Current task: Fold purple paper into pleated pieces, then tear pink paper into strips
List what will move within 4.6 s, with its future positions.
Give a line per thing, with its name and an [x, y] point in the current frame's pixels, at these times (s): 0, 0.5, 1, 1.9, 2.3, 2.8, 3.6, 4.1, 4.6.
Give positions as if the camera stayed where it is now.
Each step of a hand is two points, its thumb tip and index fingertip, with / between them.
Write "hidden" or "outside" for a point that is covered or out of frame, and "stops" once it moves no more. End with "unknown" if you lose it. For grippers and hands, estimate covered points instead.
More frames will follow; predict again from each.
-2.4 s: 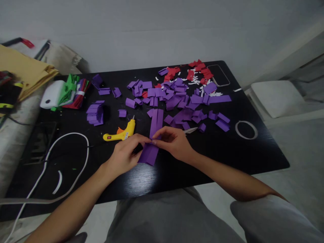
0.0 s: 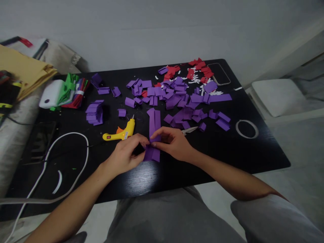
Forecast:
long creased purple paper strip: [153, 140] [153, 140] [152, 143] [150, 141] [148, 143] [145, 146] [147, 145] [147, 146] [149, 148]
left hand: [147, 149]/[148, 146] [146, 148]/[150, 147] [143, 152]/[150, 152] [141, 151]/[149, 150] [145, 138]/[144, 148] [146, 137]/[138, 138] [141, 146]/[148, 147] [149, 157]/[144, 151] [144, 154]/[144, 153]
right hand: [151, 145]/[151, 139] [154, 139]/[153, 132] [151, 144]/[150, 141] [159, 152]/[161, 155] [159, 151]/[154, 156] [157, 154]/[151, 161] [156, 153]/[151, 150] [150, 155]/[153, 149] [154, 154]/[156, 155]

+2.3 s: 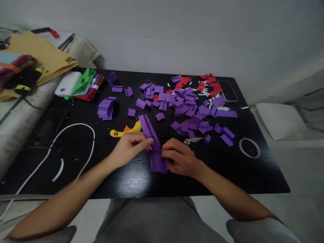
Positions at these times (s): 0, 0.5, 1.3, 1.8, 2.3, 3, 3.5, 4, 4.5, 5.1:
long creased purple paper strip: [155, 145] [151, 148] [154, 147] [154, 148] [156, 150] [156, 149] [162, 136] [150, 149] [154, 146] [155, 144]
left hand: [153, 140]/[150, 150] [153, 139]/[145, 139] [147, 148]/[154, 149] [153, 159]/[150, 153] [149, 156]/[149, 155] [144, 164]/[151, 161] [151, 144]/[152, 141] [136, 135]/[141, 136] [145, 140]/[149, 135] [155, 141]/[149, 142]
right hand: [164, 155]/[160, 160] [162, 158]/[156, 164] [162, 157]/[157, 153] [155, 158]/[159, 153] [160, 157]/[162, 158] [157, 151]/[159, 137] [163, 141]/[167, 125] [167, 190]/[149, 144] [152, 152]/[163, 145] [155, 148]/[157, 147]

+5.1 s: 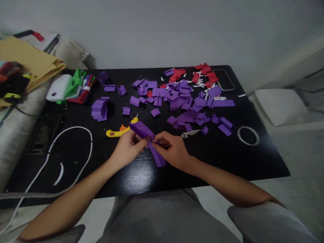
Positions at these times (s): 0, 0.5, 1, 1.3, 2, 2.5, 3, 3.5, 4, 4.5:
left hand: [151, 138]/[146, 139] [150, 135]/[146, 134] [151, 136]/[148, 132] [149, 136]/[147, 133] [152, 137]/[151, 142] [151, 137]/[150, 142] [151, 135]/[150, 140] [152, 138]/[149, 133] [152, 137]/[146, 135] [153, 138]/[148, 136]
right hand: [152, 145]/[154, 143] [152, 143]/[157, 140] [152, 142]/[158, 134] [152, 142]/[160, 128] [153, 139]/[155, 138] [152, 141]/[155, 141] stops

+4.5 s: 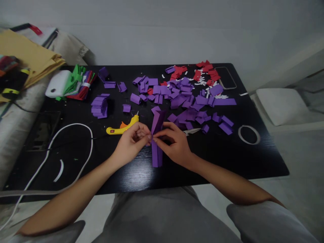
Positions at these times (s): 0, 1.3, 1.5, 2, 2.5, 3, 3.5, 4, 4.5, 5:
left hand: [153, 136]/[148, 134] [153, 138]/[152, 132] [153, 137]/[152, 133] [150, 136]/[151, 130] [150, 137]/[150, 130] [153, 136]/[151, 130] [154, 137]/[150, 129] [151, 136]/[151, 131] [149, 133]/[148, 133] [150, 134]/[140, 126]
right hand: [155, 139]/[153, 138] [154, 138]/[155, 130] [153, 137]/[154, 132] [153, 137]/[153, 132] [151, 143]/[151, 134] [152, 141]/[151, 133] [152, 142]/[150, 134] [152, 141]/[150, 133] [151, 141]/[155, 130] [155, 137]/[160, 132]

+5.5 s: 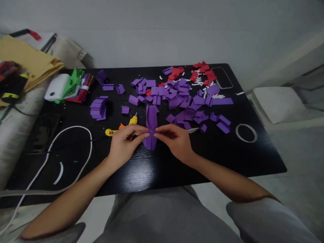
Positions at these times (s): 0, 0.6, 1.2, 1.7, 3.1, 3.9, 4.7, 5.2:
long creased purple paper strip: [151, 132] [151, 125] [157, 123] [154, 124] [151, 126] [154, 126] stops
left hand: [150, 134]/[148, 131] [146, 140]/[153, 140] [149, 139]/[155, 137] [152, 136]/[147, 134] [147, 138]/[150, 131] [153, 134]/[149, 129] [153, 137]/[150, 133] [152, 137]/[150, 133]
right hand: [153, 135]/[155, 131] [155, 134]/[162, 123] [154, 134]/[161, 123] [152, 137]/[158, 125] [150, 136]/[152, 130] [154, 136]/[158, 129] [155, 137]/[155, 136] [154, 137]/[154, 137]

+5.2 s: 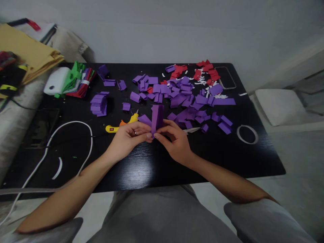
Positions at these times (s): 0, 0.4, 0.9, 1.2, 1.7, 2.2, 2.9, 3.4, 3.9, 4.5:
left hand: [154, 135]/[151, 131] [153, 136]/[150, 129] [152, 135]/[147, 129] [152, 133]/[149, 129] [150, 137]/[153, 128] [149, 137]/[150, 133] [147, 138]/[150, 137] [148, 138]/[149, 136] stops

